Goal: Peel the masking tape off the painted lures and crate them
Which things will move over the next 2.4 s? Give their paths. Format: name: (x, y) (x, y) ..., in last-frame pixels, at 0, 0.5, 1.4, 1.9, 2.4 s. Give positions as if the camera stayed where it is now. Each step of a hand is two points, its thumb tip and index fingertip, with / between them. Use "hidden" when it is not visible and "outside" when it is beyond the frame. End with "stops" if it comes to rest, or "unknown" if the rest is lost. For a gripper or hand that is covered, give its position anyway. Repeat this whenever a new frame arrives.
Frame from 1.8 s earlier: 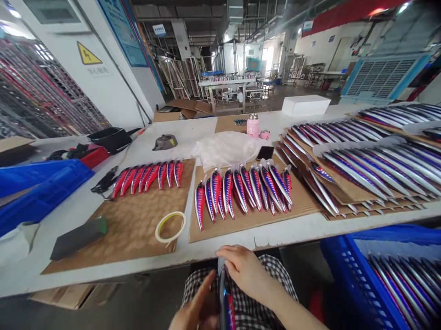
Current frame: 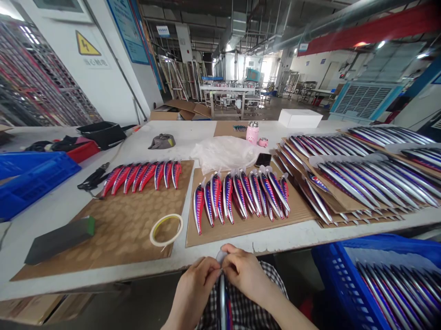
left hand: (216, 269)/(218, 276) (213, 270)/(221, 260) (217, 273)/(219, 273) (218, 274)/(220, 280) (218, 274)/(219, 281)
right hand: (231, 268)/(224, 276) (229, 270)/(223, 276) (227, 272)/(222, 279) (226, 270)/(217, 272) (232, 261)/(221, 262)

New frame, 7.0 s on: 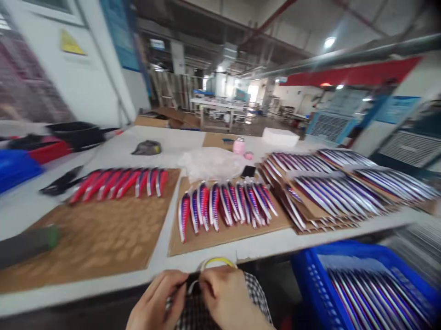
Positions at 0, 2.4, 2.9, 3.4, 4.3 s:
masking tape roll: (218, 270) hidden hidden (137, 251) (137, 251)
red, blue and silver lure: (161, 182) hidden hidden (210, 313) (198, 322)

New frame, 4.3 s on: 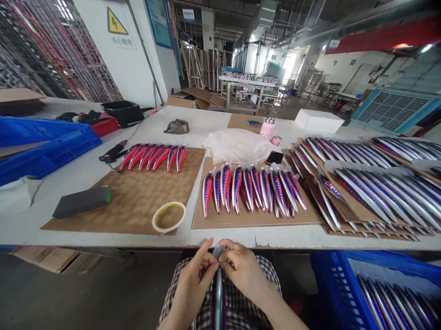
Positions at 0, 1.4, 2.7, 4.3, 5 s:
masking tape roll: (169, 217) (169, 217) (169, 217) (169, 217) (167, 237)
red, blue and silver lure: (218, 293) (217, 291) (216, 290) (274, 185) (274, 186)
left hand: (213, 264)/(214, 241) (209, 257)/(212, 254) (211, 261)/(214, 267) (192, 234)/(200, 235) (149, 265)/(144, 244)
right hand: (224, 261)/(217, 266) (222, 260)/(217, 264) (225, 258)/(215, 263) (245, 181)/(242, 171) (173, 246)/(169, 249)

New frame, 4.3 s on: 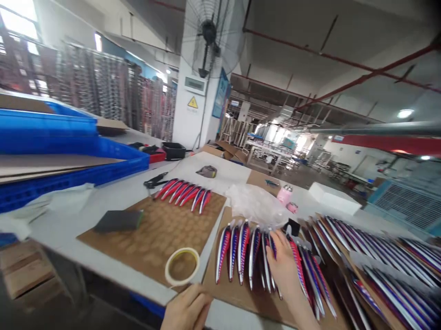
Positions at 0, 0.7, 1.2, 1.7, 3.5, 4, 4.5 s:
masking tape roll: (183, 267) (181, 291) (225, 306) (234, 315) hidden (185, 255) (185, 255)
red, blue and silver lure: (205, 200) (205, 200) (205, 200) (205, 200) hidden (188, 288) outside
left hand: (206, 298)/(213, 303) (167, 324)/(172, 293) outside (209, 325)/outside unknown
right hand: (269, 248)/(266, 235) (187, 308)/(181, 311) (214, 327)/(205, 325) (228, 327)/outside unknown

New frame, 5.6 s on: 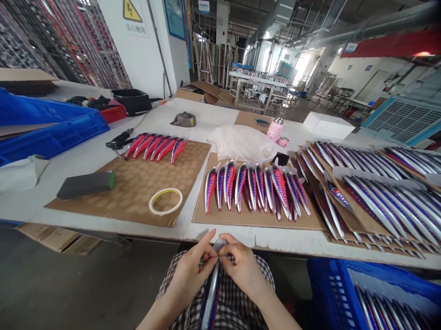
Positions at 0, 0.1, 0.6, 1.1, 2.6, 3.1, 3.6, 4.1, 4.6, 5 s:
masking tape roll: (166, 202) (166, 202) (166, 202) (166, 202) (166, 202) (166, 202) (166, 202) (166, 202) (167, 203) (172, 223)
red, blue and silver lure: (212, 291) (212, 291) (212, 290) (212, 290) (212, 287) (211, 287) (199, 265) (209, 190) (210, 185) (210, 185)
left hand: (210, 256)/(216, 232) (210, 257)/(216, 238) (210, 263)/(220, 245) (211, 257)/(213, 263) (210, 258)/(214, 264) (209, 258)/(213, 265) (198, 276)/(196, 242) (216, 170)/(220, 168) (164, 199)/(172, 191) (160, 243)/(168, 242)
right hand: (224, 259)/(217, 258) (224, 258)/(218, 259) (225, 259)/(217, 262) (226, 261)/(217, 263) (225, 258)/(218, 261) (225, 257)/(217, 259) (245, 234)/(242, 225) (251, 228)/(246, 221) (250, 231)/(246, 223) (238, 246)/(233, 237)

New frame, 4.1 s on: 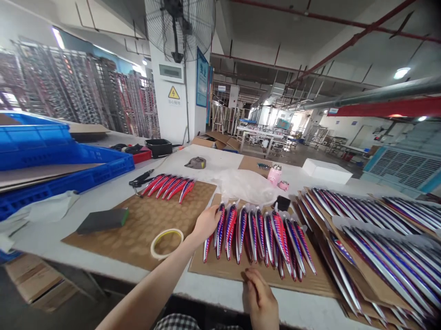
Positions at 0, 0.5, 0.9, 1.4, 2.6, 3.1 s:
masking tape roll: (167, 244) (170, 244) (172, 268) outside outside (244, 327)
left hand: (220, 212)/(224, 210) (170, 240)/(178, 232) (157, 293)/(164, 293) (197, 321)/(206, 320) outside outside
right hand: (252, 284)/(246, 274) (251, 288)/(246, 277) (236, 307)/(232, 294) outside outside outside

